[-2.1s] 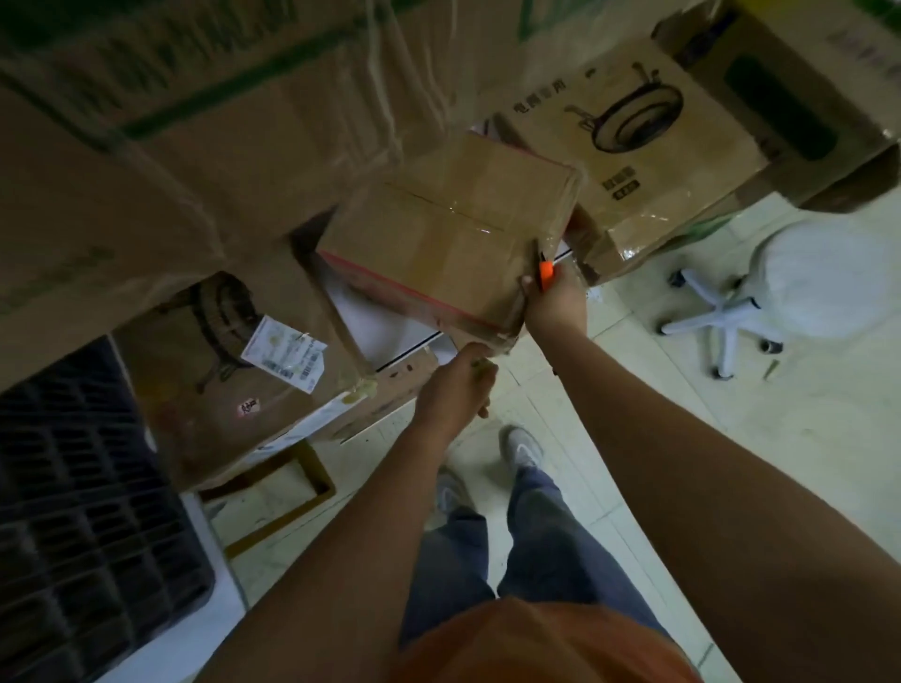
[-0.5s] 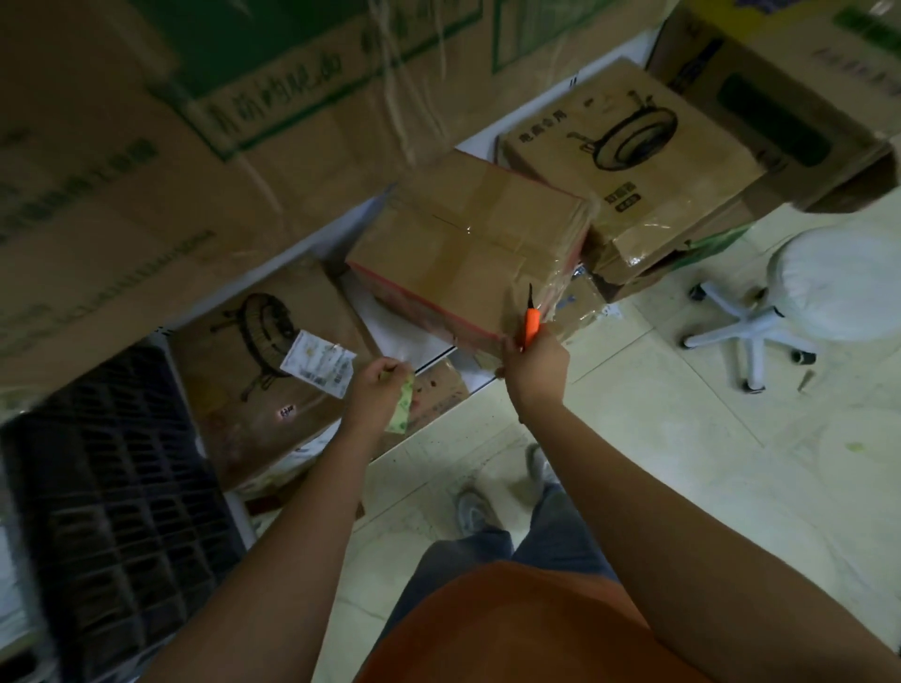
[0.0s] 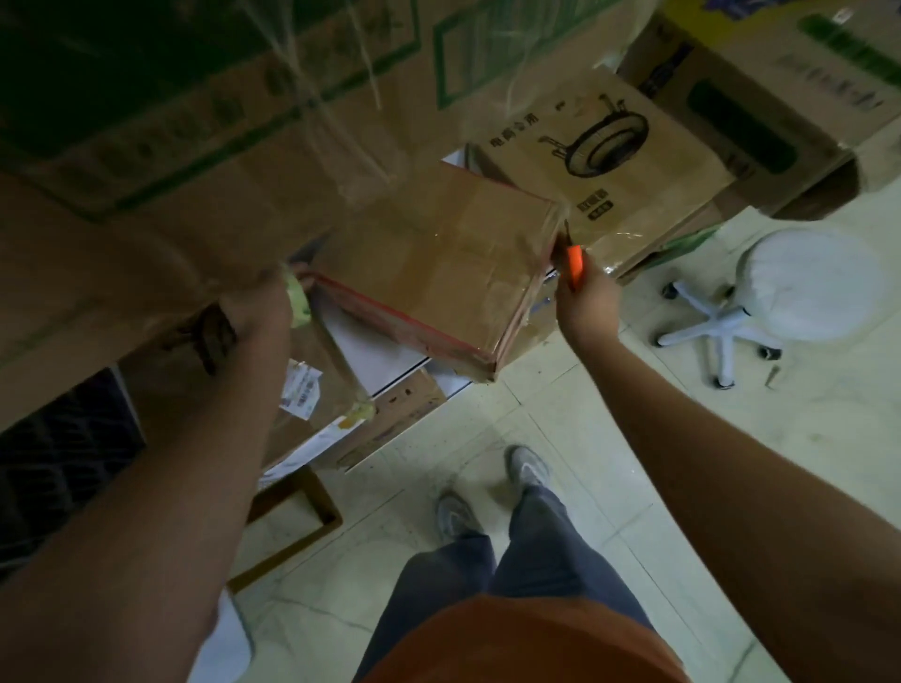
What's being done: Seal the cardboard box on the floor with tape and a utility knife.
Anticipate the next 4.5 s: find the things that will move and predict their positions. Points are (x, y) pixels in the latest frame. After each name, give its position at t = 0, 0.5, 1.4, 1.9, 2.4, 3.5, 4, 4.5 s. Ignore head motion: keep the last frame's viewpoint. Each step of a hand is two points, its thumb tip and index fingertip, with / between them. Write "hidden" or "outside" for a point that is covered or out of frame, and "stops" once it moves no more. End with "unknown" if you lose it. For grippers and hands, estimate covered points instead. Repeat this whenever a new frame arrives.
brown cardboard box with red sides: (436, 265) (437, 258) (464, 275) (479, 273) (460, 268) (398, 265) stops
roll of clear tape with green-printed core: (340, 355) (316, 291) (391, 395) (313, 320) (327, 282) (355, 352) (375, 373) (433, 418)
orange utility knife: (574, 266) (567, 225) (538, 127) (532, 287) (522, 285) (450, 350) (468, 354) (487, 351)
right hand: (568, 272)/(566, 265) (550, 226)/(545, 213) (545, 157)/(549, 130) (529, 291)/(548, 254) (514, 300)/(553, 253) (395, 371)/(441, 380) (415, 365)/(424, 367) (426, 360)/(458, 367)

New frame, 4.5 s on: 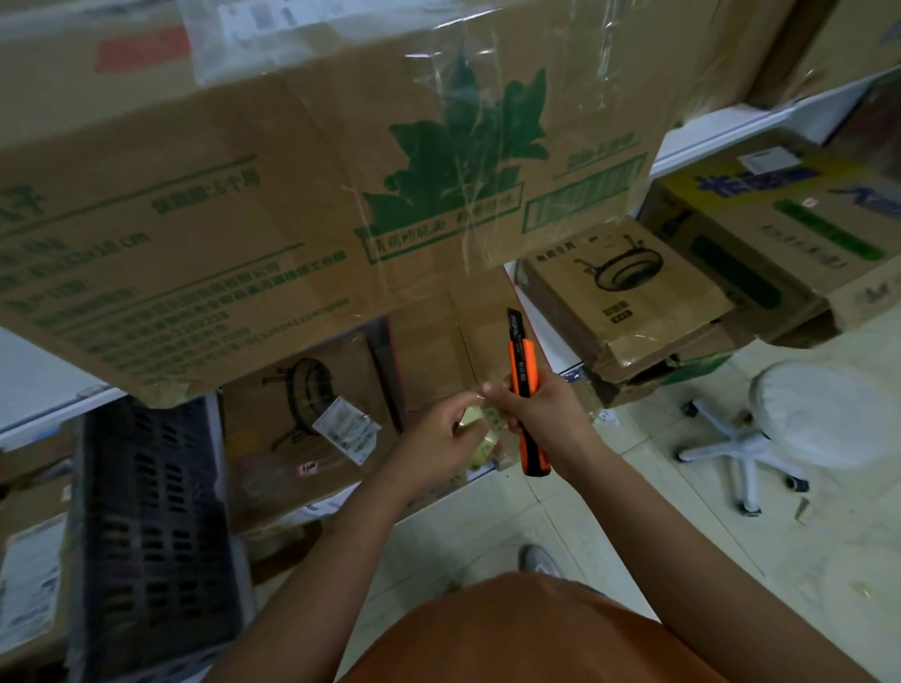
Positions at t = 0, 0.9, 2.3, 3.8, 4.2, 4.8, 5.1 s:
brown cardboard box with red sides: (450, 345) (450, 345) (476, 338) (489, 328) (487, 324) (498, 333) (498, 333)
roll of clear tape with green-printed core: (481, 434) (507, 403) (411, 396) (479, 425) (473, 428) (468, 448) (445, 408)
orange utility knife: (527, 387) (588, 387) (582, 353) (525, 392) (490, 415) (501, 455) (553, 505)
left hand: (489, 418)/(502, 399) (533, 412)/(522, 381) (430, 403)/(407, 404) (490, 434)/(491, 419) (483, 435)/(487, 424) (482, 436)/(482, 440) (457, 403)/(458, 404)
right hand: (483, 387)/(503, 398) (556, 388)/(558, 396) (562, 349)/(567, 354) (530, 411)/(532, 397) (503, 436)/(505, 418) (512, 470)/(515, 465) (551, 520)/(558, 522)

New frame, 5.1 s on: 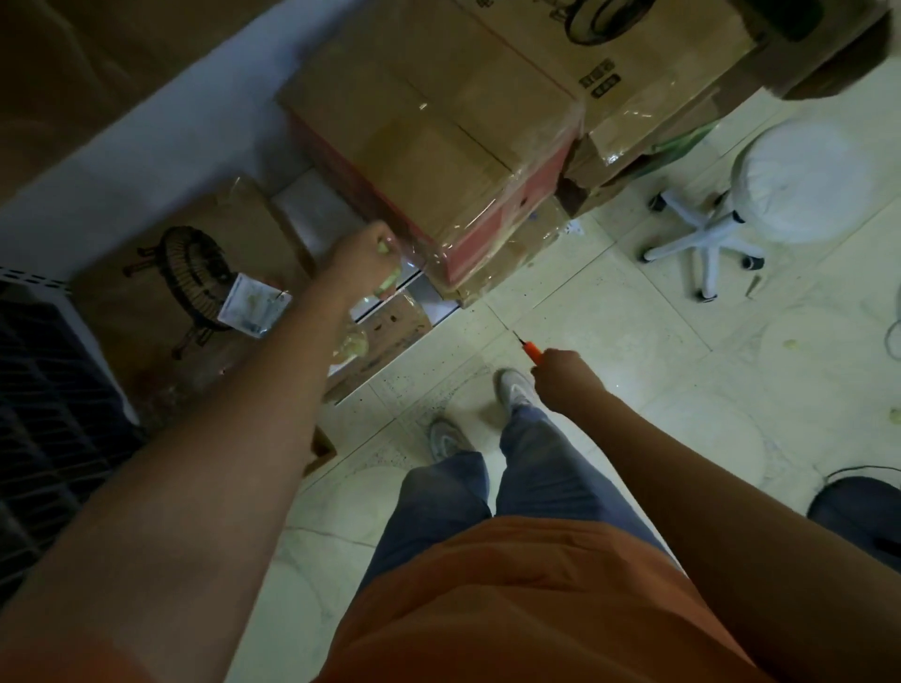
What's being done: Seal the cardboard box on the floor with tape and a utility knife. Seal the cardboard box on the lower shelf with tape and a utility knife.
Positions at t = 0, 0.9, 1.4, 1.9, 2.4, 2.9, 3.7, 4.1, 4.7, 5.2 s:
brown cardboard box with red sides: (434, 134) (444, 120) (440, 112) (466, 179) (466, 238) (410, 208) (417, 231) (399, 228) (365, 185) (347, 210)
roll of clear tape with green-printed core: (384, 268) (388, 277) (421, 278) (390, 272) (321, 286) (338, 337) (248, 229) (341, 342) (348, 267) (547, 132)
orange utility knife: (534, 353) (601, 97) (614, 89) (669, 74) (633, 114) (563, 21) (550, 101) (544, 226) (612, 195) (791, 153)
left hand: (399, 257)/(401, 258) (412, 235)/(389, 253) (434, 241)/(430, 238) (350, 250)/(341, 254) (268, 227)/(269, 245) (283, 320)/(284, 322) (201, 182)/(205, 192) (387, 323)/(374, 320) (401, 265)/(370, 244) (600, 131)/(567, 110)
right hand: (534, 370)/(541, 369) (576, 122)/(579, 97) (552, 112)/(563, 127) (573, 104)/(603, 150) (542, 149)/(546, 142) (470, 44)/(486, 88) (502, 134)/(499, 139) (514, 223)/(515, 235) (565, 180)/(560, 201) (731, 145)/(714, 160)

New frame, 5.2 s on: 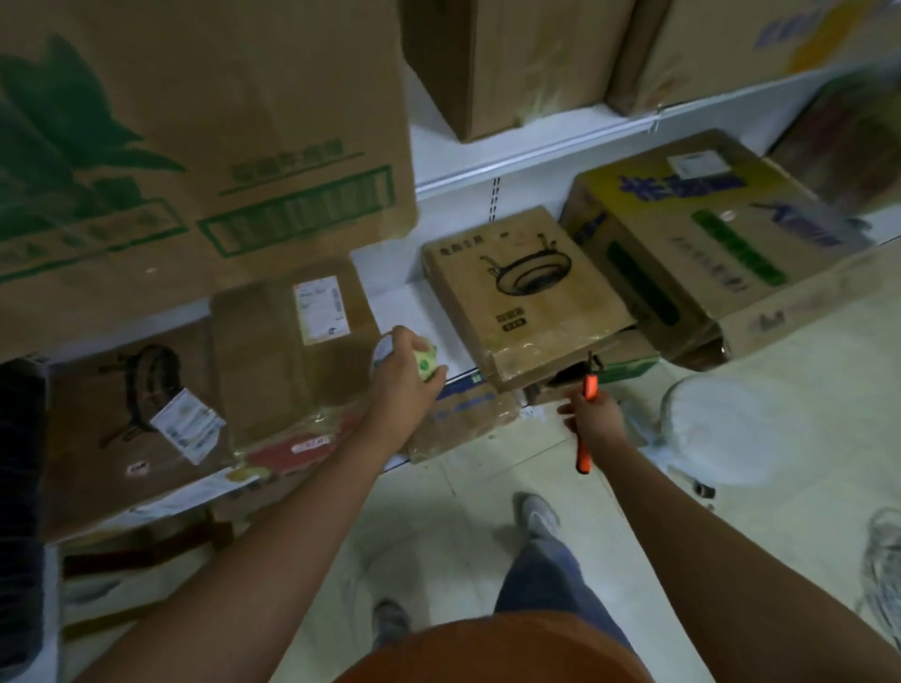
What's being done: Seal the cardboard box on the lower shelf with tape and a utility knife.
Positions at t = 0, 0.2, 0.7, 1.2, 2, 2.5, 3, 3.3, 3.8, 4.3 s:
flat cardboard box with burner print: (528, 293) (528, 293) (537, 279) (546, 297) (544, 260) (519, 267) (524, 264) (525, 262) (537, 264) (511, 287)
roll of clear tape with green-printed core: (405, 359) (455, 347) (474, 342) (453, 277) (479, 257) (474, 238) (487, 241) (487, 239) (527, 276) (579, 295)
orange utility knife: (587, 414) (611, 370) (626, 307) (651, 214) (613, 212) (580, 200) (685, 227) (702, 239) (723, 258) (723, 258)
left hand: (446, 366)/(421, 349) (487, 355)/(464, 338) (522, 345)/(490, 333) (492, 293)/(481, 268) (516, 273)/(513, 255) (515, 251)/(495, 229) (509, 259)/(492, 235) (511, 255)/(490, 233) (554, 263)/(530, 249) (577, 263)/(575, 268)
right hand: (573, 393)/(568, 399) (588, 355)/(585, 372) (586, 302)/(592, 310) (591, 215)/(602, 217) (580, 220)/(598, 182) (557, 209)/(546, 193) (673, 251)/(693, 230) (706, 266)/(701, 246) (565, 205)/(590, 190) (564, 278)/(557, 218)

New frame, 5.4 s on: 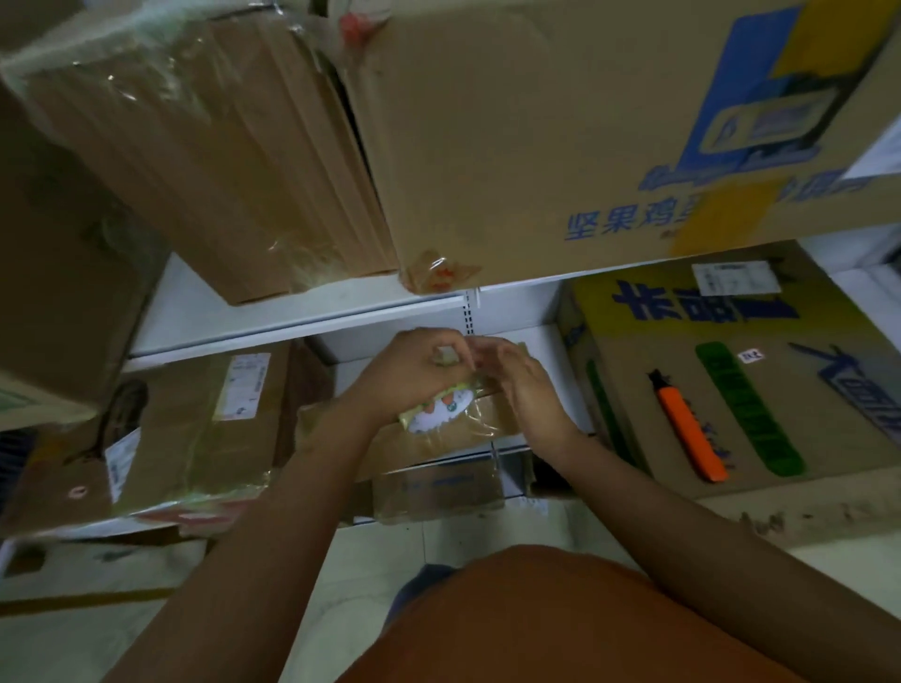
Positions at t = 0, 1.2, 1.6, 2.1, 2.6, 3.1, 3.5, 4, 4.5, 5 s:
flat cardboard box with burner print: (408, 423) (421, 403) (421, 399) (419, 395) (413, 395) (425, 387) (419, 393) (421, 397) (429, 391) (451, 366)
roll of clear tape with green-printed core: (435, 399) (470, 344) (474, 345) (479, 349) (476, 343) (301, 374) (223, 429) (267, 447) (319, 477) (423, 473)
left hand: (474, 364)/(476, 370) (446, 356)/(431, 340) (459, 345)/(443, 341) (464, 363)/(445, 346) (462, 357)/(445, 342) (281, 378)/(271, 355) (218, 430)/(196, 396) (237, 490)/(240, 439) (318, 446)/(328, 448) (435, 437)/(423, 430)
right hand: (491, 353)/(464, 350) (541, 336)/(540, 346) (542, 350)/(536, 348) (536, 345)/(539, 377) (533, 321)/(539, 325) (520, 330)/(521, 342) (511, 335)/(515, 358) (515, 341)/(529, 360) (396, 383)/(438, 348) (419, 411)/(422, 345)

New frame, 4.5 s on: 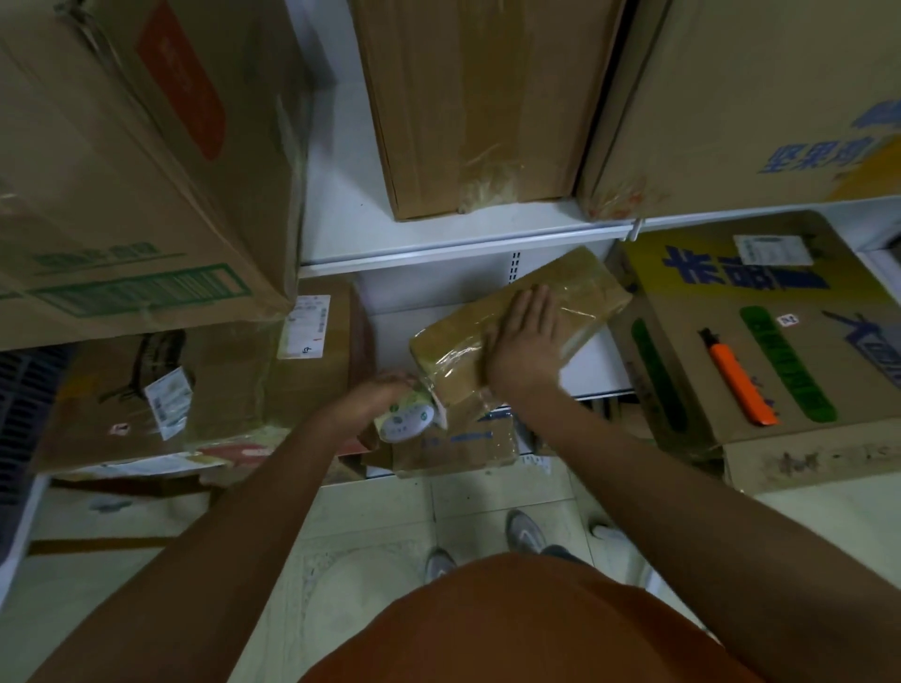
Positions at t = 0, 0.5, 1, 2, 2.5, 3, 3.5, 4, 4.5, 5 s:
flat cardboard box with burner print: (514, 335) (532, 313) (550, 310) (532, 310) (517, 316) (517, 316) (532, 321) stops
roll of clear tape with green-printed core: (405, 413) (511, 410) (530, 399) (515, 417) (497, 420) (491, 418) (459, 487) (488, 405) (502, 354) (415, 343)
orange utility knife: (738, 379) (738, 379) (737, 375) (539, 312) (519, 382) (593, 389) (512, 329) (544, 346) (583, 321) (644, 343)
left hand: (407, 383)/(410, 386) (528, 376)/(507, 371) (536, 370)/(521, 370) (517, 384)/(520, 394) (499, 384)/(511, 385) (496, 385)/(504, 392) (471, 460)/(476, 470) (508, 370)/(521, 378) (521, 367)/(530, 291) (439, 349)/(434, 323)
right hand: (494, 323)/(532, 291) (508, 352)/(512, 290) (698, 395)/(734, 351) (540, 323)/(555, 309) (524, 387)/(542, 374) (586, 403)/(607, 399) (506, 343)/(519, 299) (508, 374)/(519, 364) (548, 346)/(552, 357) (597, 360)/(603, 369)

